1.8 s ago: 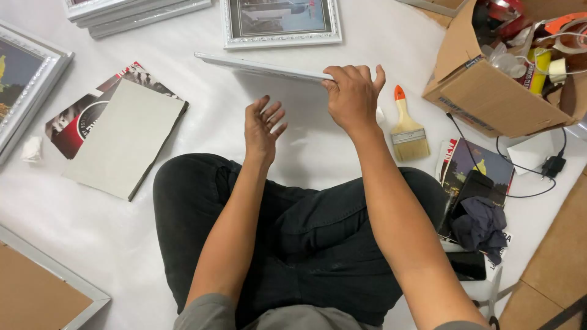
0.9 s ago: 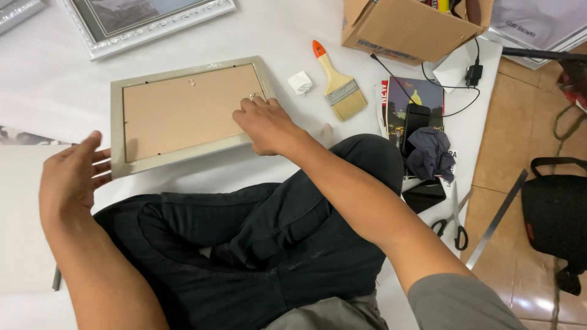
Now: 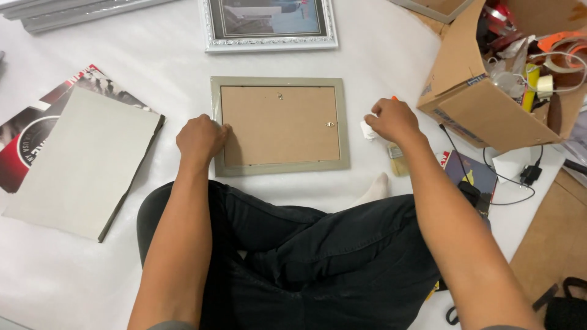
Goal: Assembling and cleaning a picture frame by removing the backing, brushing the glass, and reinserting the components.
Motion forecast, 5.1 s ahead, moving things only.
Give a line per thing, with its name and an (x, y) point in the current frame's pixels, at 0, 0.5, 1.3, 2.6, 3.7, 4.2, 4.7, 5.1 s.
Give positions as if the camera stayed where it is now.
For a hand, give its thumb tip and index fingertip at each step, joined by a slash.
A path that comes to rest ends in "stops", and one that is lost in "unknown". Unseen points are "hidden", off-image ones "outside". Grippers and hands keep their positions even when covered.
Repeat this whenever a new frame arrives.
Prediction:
white, orange and purple plastic packet: hidden hidden hidden hidden (422, 237) (433, 229) stops
right hand: (369, 120)/(376, 115) (342, 128)/(354, 129) (345, 128)/(355, 131) (428, 103)/(427, 88) (402, 252)/(421, 243) (355, 315)/(358, 289) (381, 267)/(385, 252) (356, 300)/(370, 278)

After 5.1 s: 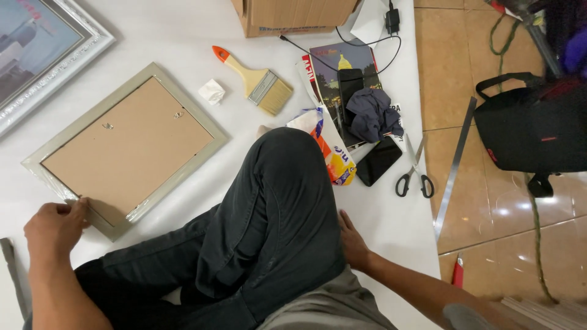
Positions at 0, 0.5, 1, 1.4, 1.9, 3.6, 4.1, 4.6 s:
red utility knife: (458, 272) (458, 272) hidden hidden hidden hidden (106, 90) (57, 102)
white, orange and purple plastic packet: (328, 147) (328, 147) (328, 147) (271, 136) hidden (340, 228) stops
left hand: (80, 202)/(68, 218) (90, 202)/(79, 215) (91, 201)/(88, 220) (90, 206)/(82, 224) (110, 183)/(103, 199) (88, 197)/(71, 207) (71, 193)/(65, 204) (66, 191)/(58, 205)
right hand: (321, 245)/(318, 219) (347, 232)/(342, 214) (267, 82)/(264, 71) (260, 126)/(272, 86) (262, 148)/(265, 113) (475, 199)/(480, 191) (223, 58)/outside (128, 96)/(115, 74)

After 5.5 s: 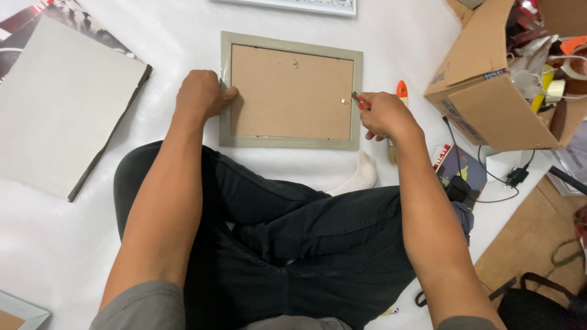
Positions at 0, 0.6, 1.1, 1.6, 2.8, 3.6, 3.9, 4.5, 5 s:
red utility knife: (361, 103) (365, 142) (220, 82) (163, 94) (295, 145) (351, 87) (255, 53) (355, 75) (393, 108)
left hand: (237, 92)/(212, 93) (224, 74)/(204, 92) (230, 92)/(212, 92) (221, 78)/(217, 91) (244, 105)/(218, 85) (239, 93)/(216, 84) (238, 94)/(217, 84) (240, 92)/(218, 82) (243, 93)/(219, 86)
right hand: (367, 115)/(363, 103) (372, 142)/(366, 132) (260, 94)/(259, 69) (233, 108)/(234, 88) (342, 144)/(319, 137) (364, 106)/(354, 84) (290, 71)/(273, 56) (376, 90)/(366, 77) (388, 111)/(389, 106)

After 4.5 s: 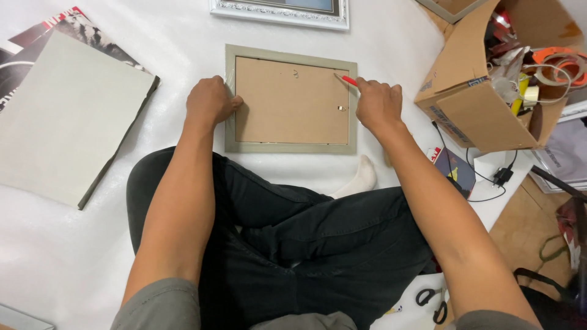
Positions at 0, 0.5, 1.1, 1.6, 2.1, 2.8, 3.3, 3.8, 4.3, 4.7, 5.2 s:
brown backing board: (292, 102) (292, 102) (292, 102) (292, 102) (292, 102) (295, 108) (298, 108) (336, 82) (410, 46) (401, 52) (403, 57)
red utility knife: (349, 82) (384, 111) (403, 123) stops
left hand: (240, 102)/(219, 93) (243, 102)/(220, 96) (244, 104)/(223, 99) (246, 102)/(225, 101) (235, 93)/(224, 100) (234, 96)/(223, 100) (234, 99)/(222, 104) (237, 100)/(222, 107) (239, 97)/(225, 104) (271, 122)/(258, 70) (263, 130)/(251, 110)
right hand: (367, 96)/(357, 84) (379, 115)/(380, 110) (353, 112)/(359, 110) (355, 108)/(361, 107) (350, 116)/(349, 118) (346, 120)/(343, 120) (351, 116)/(352, 118) (391, 85)/(388, 80) (418, 77)/(408, 84) (381, 81)/(401, 77) (325, 139)/(334, 132)

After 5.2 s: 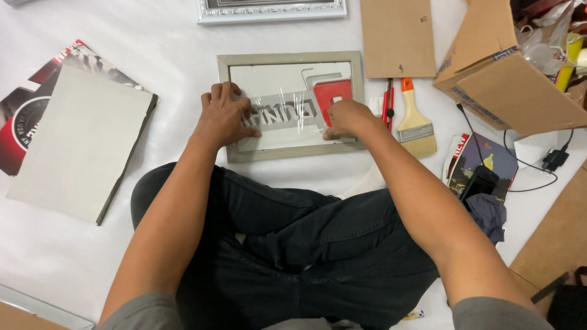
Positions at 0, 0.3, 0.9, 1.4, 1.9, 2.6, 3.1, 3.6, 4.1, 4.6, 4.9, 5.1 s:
Dunhill printed sheet: (292, 106) (292, 106) (292, 106) (292, 106) (292, 106) (292, 106) (292, 106) (292, 106) (292, 106) (286, 91) stops
clear plastic film: (292, 106) (292, 108) (294, 106) (296, 138) (292, 174) (298, 171) stops
left hand: (258, 136)/(244, 118) (258, 126)/(246, 102) (246, 109)/(246, 106) (247, 133)/(255, 138) (225, 118)/(221, 125) (244, 117)/(228, 85) (256, 135)/(240, 89) (260, 137)/(238, 87) (260, 135)/(238, 86) (260, 127)/(237, 86) (262, 123)/(237, 85) (263, 118)/(237, 86)
right hand: (327, 138)/(338, 129) (328, 129)/(336, 128) (334, 102)/(336, 98) (346, 125)/(350, 134) (354, 117)/(367, 121) (330, 113)/(345, 109) (314, 129)/(339, 110) (318, 128)/(345, 102) (319, 125)/(344, 99) (314, 134)/(332, 97) (318, 135)/(324, 105) (329, 124)/(329, 101)

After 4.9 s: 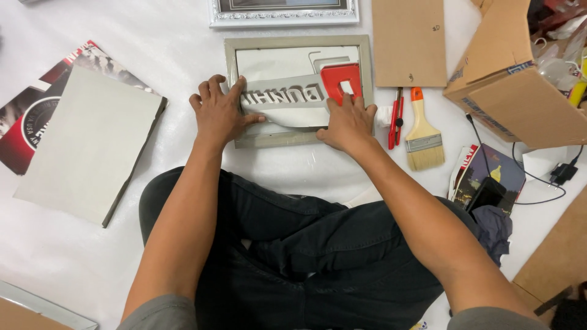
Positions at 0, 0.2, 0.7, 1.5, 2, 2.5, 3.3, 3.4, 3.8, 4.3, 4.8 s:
Dunhill printed sheet: (299, 88) (299, 86) (299, 67) (300, 58) (302, 42) (274, 60) (148, 55) (126, 95) (121, 133) (110, 140) (110, 140)
left hand: (267, 119)/(243, 79) (268, 113)/(242, 80) (210, 58)/(250, 81) (238, 83)/(237, 71) (244, 85)/(242, 77) (237, 86)/(237, 78) (99, 117)/(98, 113) (76, 147)/(78, 148) (82, 145)/(90, 150) (280, 104)/(265, 75) (270, 97)/(252, 73)
right hand: (323, 132)/(331, 102) (335, 121)/(336, 98) (366, 84)/(344, 63) (374, 73)/(372, 65) (375, 71)/(373, 64) (355, 91)/(350, 87) (452, 133)/(443, 125) (470, 161)/(463, 157) (450, 193)/(461, 198) (460, 188)/(470, 199) (471, 183)/(480, 193)

